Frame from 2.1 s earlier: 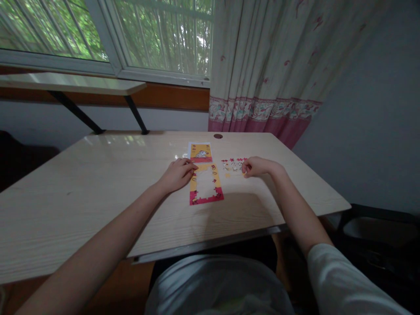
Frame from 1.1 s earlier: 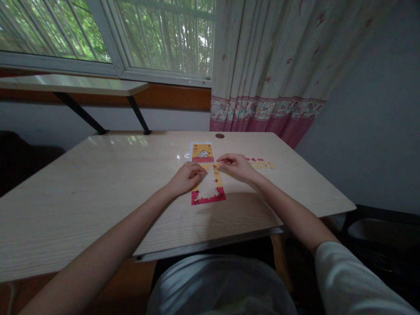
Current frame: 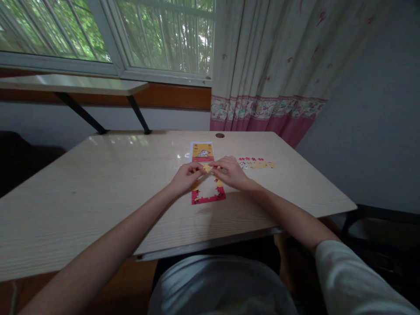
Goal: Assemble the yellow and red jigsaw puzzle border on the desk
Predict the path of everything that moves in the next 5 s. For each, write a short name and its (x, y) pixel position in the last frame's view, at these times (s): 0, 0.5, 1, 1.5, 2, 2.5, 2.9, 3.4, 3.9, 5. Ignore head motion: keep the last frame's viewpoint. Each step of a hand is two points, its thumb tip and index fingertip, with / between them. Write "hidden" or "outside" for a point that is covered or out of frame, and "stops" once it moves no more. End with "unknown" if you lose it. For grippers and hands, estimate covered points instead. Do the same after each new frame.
yellow jigsaw piece: (208, 169) (215, 161) (213, 161) (213, 168) stops
left hand: (205, 171)/(203, 175) (200, 168)/(200, 171) (195, 170)/(196, 170) (194, 171)/(196, 170) (194, 171)/(195, 170) (194, 171)/(195, 170) (194, 171)/(195, 170) (194, 171)/(195, 170) (194, 170)/(195, 170) (201, 174)/(203, 171)
right hand: (211, 171)/(207, 167) (217, 163)/(215, 160) (216, 163)/(215, 161) (215, 169)/(214, 167) (213, 169)/(210, 168) stops

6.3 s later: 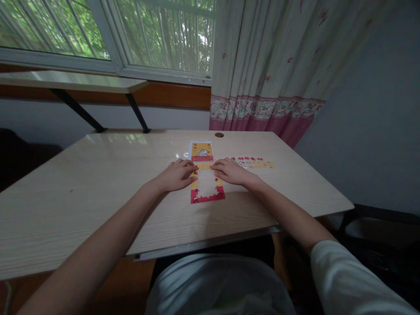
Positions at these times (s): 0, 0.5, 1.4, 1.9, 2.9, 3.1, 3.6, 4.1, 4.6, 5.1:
right hand: (215, 174)/(210, 169) (216, 173)/(212, 170) (273, 168)/(273, 166) (271, 166)/(273, 165) (268, 168)/(271, 167) (267, 170)/(269, 168) stops

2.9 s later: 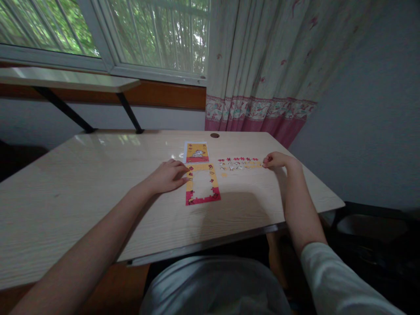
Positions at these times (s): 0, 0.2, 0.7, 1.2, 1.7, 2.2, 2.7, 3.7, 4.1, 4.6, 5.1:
yellow jigsaw piece: (261, 165) (261, 165) (261, 166) (259, 165) (260, 166) (260, 166) (227, 159) (199, 169) stops
left hand: (188, 178)/(189, 173) (188, 178)/(189, 172) (188, 178)/(189, 173) (188, 178)/(189, 173) (188, 178)/(189, 172) (188, 178)/(189, 172) (191, 176)/(192, 171) (195, 170)/(195, 172) stops
right hand: (263, 168)/(266, 167) (262, 170)/(264, 169) (263, 170)/(263, 170) (260, 170)/(263, 169) (262, 172)/(264, 169) (262, 172)/(264, 170) (227, 161)/(227, 162) (199, 173)/(198, 166) (199, 173)/(198, 168) (198, 175)/(193, 165) (200, 169)/(199, 167)

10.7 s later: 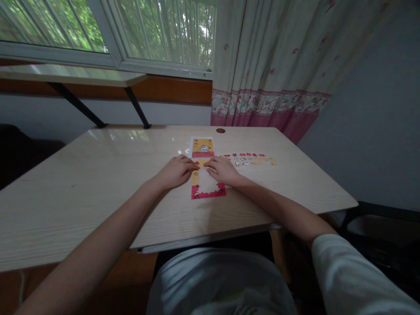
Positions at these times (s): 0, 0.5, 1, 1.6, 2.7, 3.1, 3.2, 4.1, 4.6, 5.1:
yellow jigsaw piece: (273, 161) (273, 161) (273, 161) (273, 161) (257, 156) (207, 167) (205, 167) (201, 169) stops
left hand: (191, 170)/(199, 170) (192, 170)/(198, 170) (193, 170)/(198, 170) (189, 168)/(195, 168) (189, 168)/(196, 168) (198, 171)/(203, 171) (201, 170)/(203, 171) (198, 166)/(199, 169) (194, 172)/(194, 165) (195, 173)/(196, 167)
right hand: (207, 169)/(204, 166) (206, 169)/(204, 166) (260, 153)/(259, 153) (272, 168)/(272, 165) (258, 161)/(259, 159) (208, 170)/(208, 166) (206, 169)/(206, 166) (204, 170)/(202, 167) (205, 167)/(205, 166) (205, 171)/(205, 170)

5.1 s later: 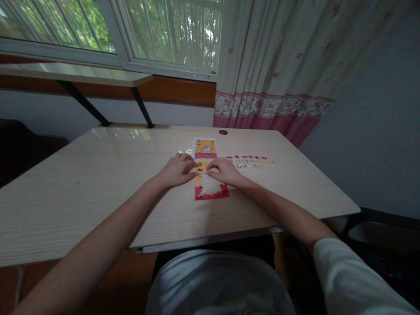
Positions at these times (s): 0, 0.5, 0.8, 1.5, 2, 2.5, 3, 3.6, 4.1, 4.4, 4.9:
yellow jigsaw piece: hidden hidden hidden (259, 166) (259, 166) (259, 166) (259, 166) (259, 166) (259, 172) (241, 170) (241, 170)
left hand: (197, 174)/(198, 167) (195, 173)/(202, 172) (195, 173)/(202, 172) (195, 174)/(201, 172) (194, 171)/(200, 171) (194, 172)/(202, 173) (191, 169)/(197, 169) stops
right hand: (207, 172)/(207, 171) (206, 172)/(206, 170) (207, 172)/(206, 172) (207, 172)/(206, 172) (216, 166)/(214, 166) (221, 169)/(219, 165) (246, 154)/(245, 155) (278, 166)/(276, 164) (260, 176)/(261, 175) (243, 170)/(242, 171) (269, 157)/(267, 159)

